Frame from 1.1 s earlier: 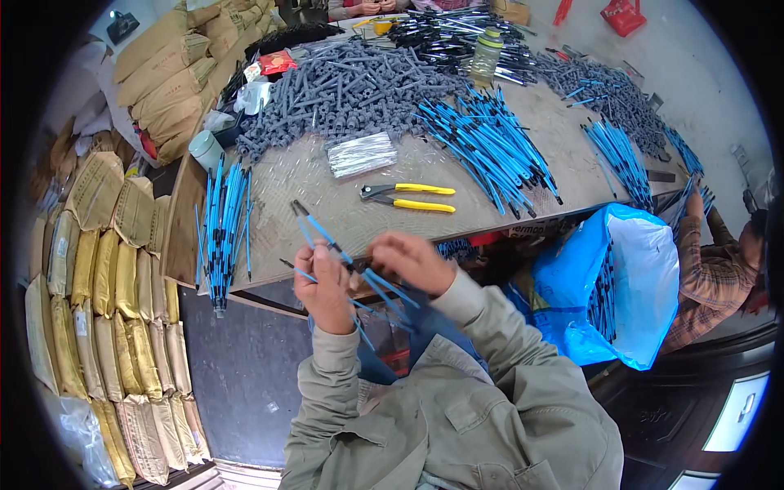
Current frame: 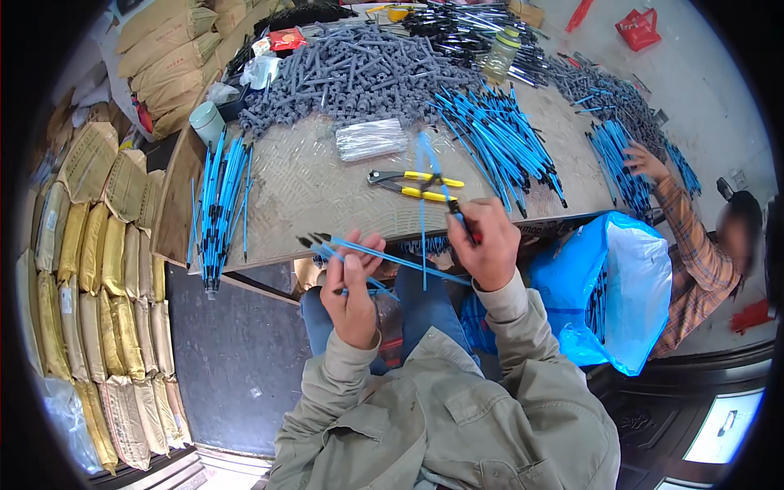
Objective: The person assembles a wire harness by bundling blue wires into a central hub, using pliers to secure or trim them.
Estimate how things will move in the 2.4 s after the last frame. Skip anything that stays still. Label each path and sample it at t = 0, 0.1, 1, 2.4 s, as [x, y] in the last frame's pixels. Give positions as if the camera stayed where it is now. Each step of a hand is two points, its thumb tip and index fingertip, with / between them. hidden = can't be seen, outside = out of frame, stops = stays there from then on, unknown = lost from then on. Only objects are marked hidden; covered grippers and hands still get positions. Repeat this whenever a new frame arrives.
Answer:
bundle of blue wires with black tips: [355, 266] [354, 270] [364, 291] [371, 293]
small tangle of blue wires: [432, 184] [431, 186] [471, 82] hidden
left hand: [351, 256]/[355, 232] [351, 255]/[354, 232] [367, 272]/[373, 258] [352, 269]/[364, 261]
right hand: [451, 221]/[460, 209] [442, 234]/[451, 220] [491, 116]/[494, 107] [472, 128]/[479, 122]

